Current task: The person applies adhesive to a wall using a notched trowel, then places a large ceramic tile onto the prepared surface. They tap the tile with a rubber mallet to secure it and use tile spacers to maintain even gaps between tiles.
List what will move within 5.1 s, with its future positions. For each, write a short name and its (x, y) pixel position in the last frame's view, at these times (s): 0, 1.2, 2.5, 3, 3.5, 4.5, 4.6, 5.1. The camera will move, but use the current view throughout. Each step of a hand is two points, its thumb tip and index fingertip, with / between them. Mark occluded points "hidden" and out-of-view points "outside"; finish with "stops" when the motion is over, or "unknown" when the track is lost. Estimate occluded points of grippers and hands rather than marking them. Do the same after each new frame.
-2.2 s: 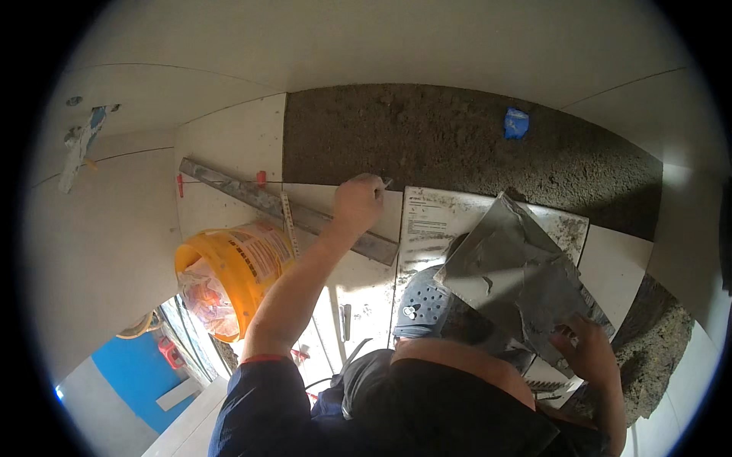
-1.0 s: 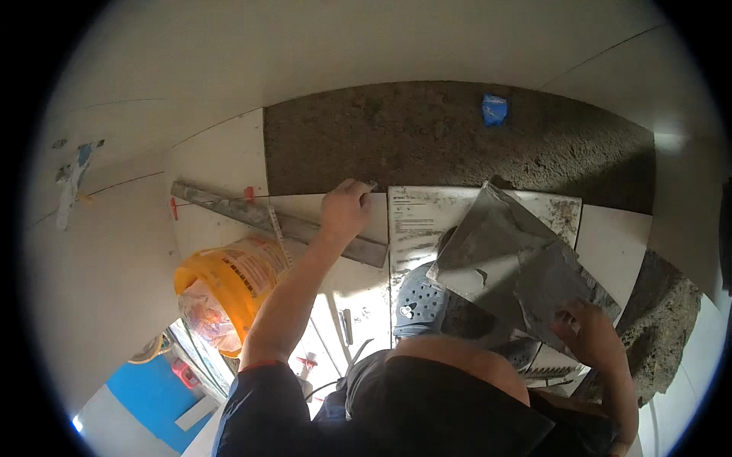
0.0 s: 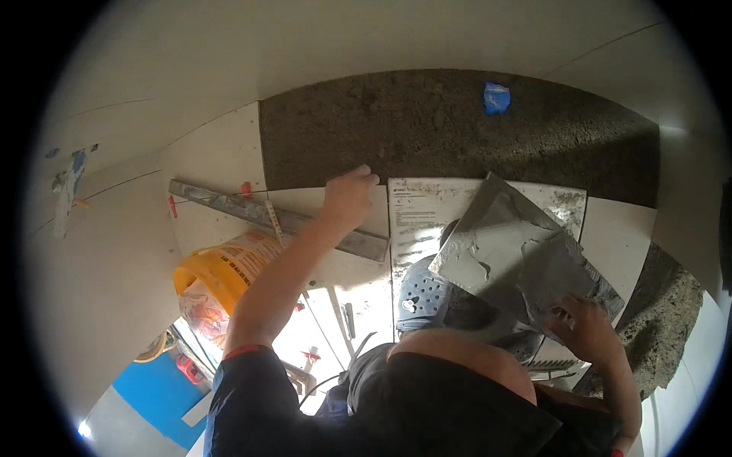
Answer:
small clear tile spacer clip: hidden (260, 184) (278, 185) (289, 182) (315, 181) (351, 176) (353, 180) (358, 179)
left hand: (365, 195)/(372, 184) (264, 177)/(262, 176) (278, 182)/(270, 182) (289, 180)/(282, 182) (315, 183)/(310, 181) (347, 180)/(346, 176) (350, 180)/(348, 177) (353, 181)/(351, 178)

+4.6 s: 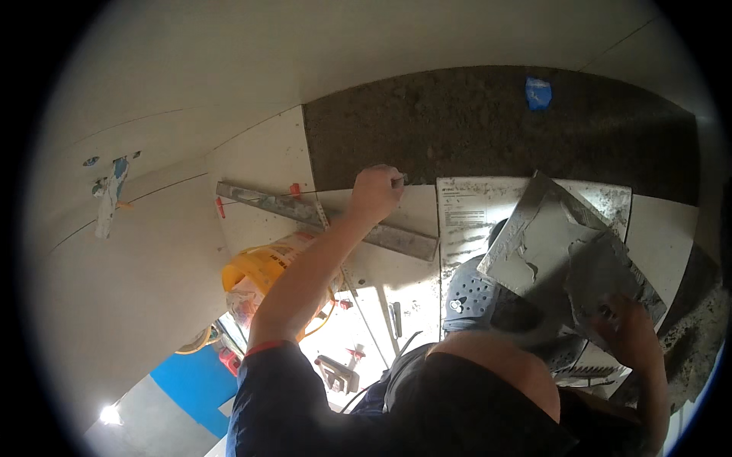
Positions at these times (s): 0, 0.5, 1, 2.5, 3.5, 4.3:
small clear tile spacer clip: (401, 179) (406, 178) (362, 181) (332, 184) stops
left hand: (399, 180)/(397, 177) (402, 181)/(399, 177) (357, 186)/(356, 186) (327, 187)/(325, 187) (328, 188)/(327, 189) (322, 190)/(326, 185)

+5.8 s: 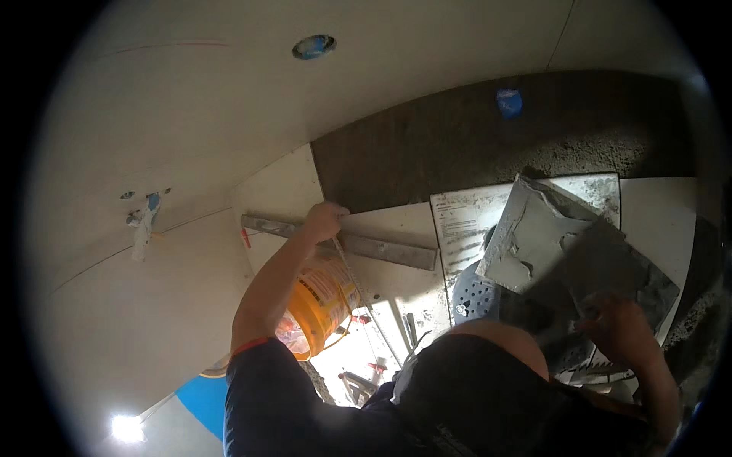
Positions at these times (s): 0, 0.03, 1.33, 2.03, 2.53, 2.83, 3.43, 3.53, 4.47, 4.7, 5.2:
small clear tile spacer clip: hidden hidden hidden (304, 186) (322, 171) (322, 172) (322, 171) (322, 170) (321, 170) hidden hidden
left hand: (336, 222)/(342, 215) (334, 220)/(342, 213) (293, 314)/(285, 304) (310, 184)/(302, 189) (315, 170)/(316, 169) (315, 170)/(314, 171) (319, 169)/(312, 169) (320, 170)/(310, 168) (318, 177)/(319, 168) (321, 177)/(320, 166) (304, 177)/(299, 164)
right hand: (586, 327)/(591, 308) (587, 328)/(592, 309) (576, 328)/(582, 309) (585, 324)/(590, 307) (586, 324)/(593, 309) (587, 322)/(595, 303) (588, 312)/(595, 296) (589, 312)/(595, 296) (590, 312)/(596, 295) (593, 311)/(598, 292) (640, 305)/(640, 293)

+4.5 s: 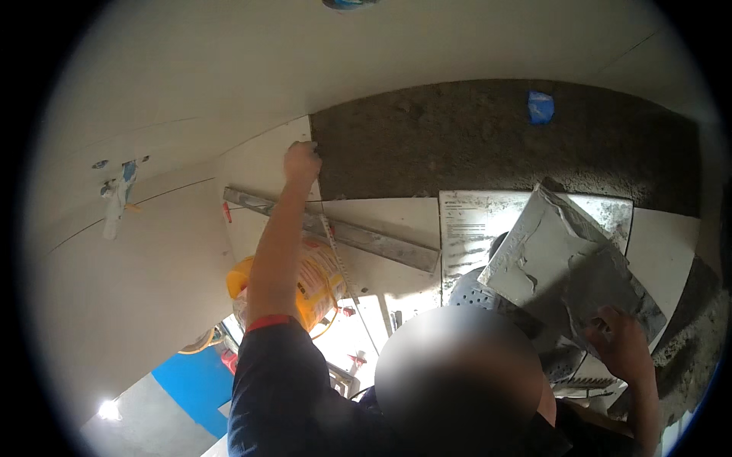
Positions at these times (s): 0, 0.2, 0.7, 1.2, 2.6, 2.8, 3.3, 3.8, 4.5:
large ceramic tile with square cutout: (568, 272) (570, 273) (567, 275) (576, 274) (625, 287) (633, 277) (548, 251) (468, 203) (463, 157)
left hand: (312, 155)/(314, 144) (315, 154)/(315, 143) (299, 153)/(294, 139) (432, 224)/(433, 228) (456, 166)/(461, 180) (442, 166)/(454, 168) (330, 306)/(292, 275) (305, 203)/(307, 210) (312, 172)/(317, 178)
right hand: (590, 336)/(598, 319) (593, 335)/(600, 316) (634, 332)/(635, 320) (675, 329)/(671, 332) (702, 353)/(705, 329) (709, 329)/(709, 304) (716, 269)/(708, 244) (645, 256)/(638, 263) (610, 170)/(605, 185)

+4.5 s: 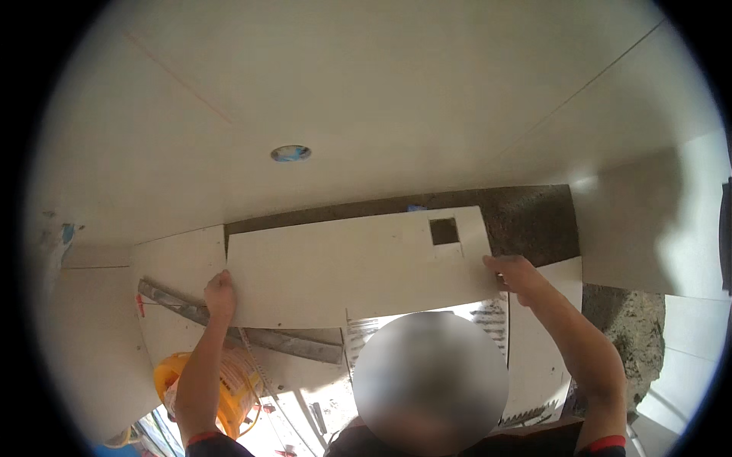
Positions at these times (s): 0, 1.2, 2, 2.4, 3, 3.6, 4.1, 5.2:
large ceramic tile with square cutout: (357, 265) (341, 256) (347, 251) (352, 249) (349, 250) (356, 250) (344, 242) (344, 242)
left hand: (222, 271)/(226, 278) (221, 261)/(221, 271) (223, 253)/(222, 263) (220, 265)/(220, 271) (245, 262)/(240, 273) (266, 271)/(238, 271) (302, 397)/(300, 392) (504, 309)/(513, 299)
right hand: (487, 258)/(484, 271) (475, 245)/(472, 251) (477, 245)/(479, 245) (469, 239)/(488, 235) (468, 242)/(491, 241) (457, 250)/(477, 242) (511, 260)/(517, 253) outside

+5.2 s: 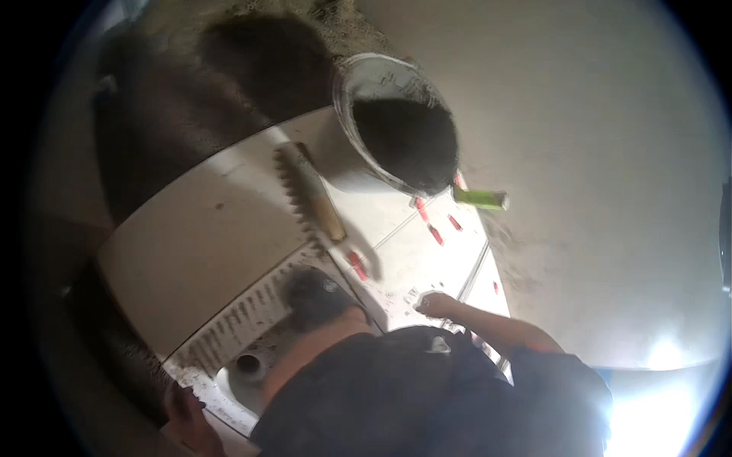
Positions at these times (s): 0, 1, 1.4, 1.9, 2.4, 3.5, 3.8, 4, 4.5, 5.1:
white-headed rubber mallet: hidden hidden hidden outside outside (259, 453) outside outside outside outside
left hand: (189, 398)/(175, 381) (456, 371)/(459, 373) (417, 410)/(417, 407) (465, 435)/(466, 437) outside (295, 448)/outside stops
right hand: (415, 312)/(425, 311) (202, 402)/(202, 402) (214, 409)/(207, 398) (226, 430)/(221, 420) outside (263, 443)/(256, 450) (265, 444)/outside (269, 451)/outside (279, 455)/outside outside

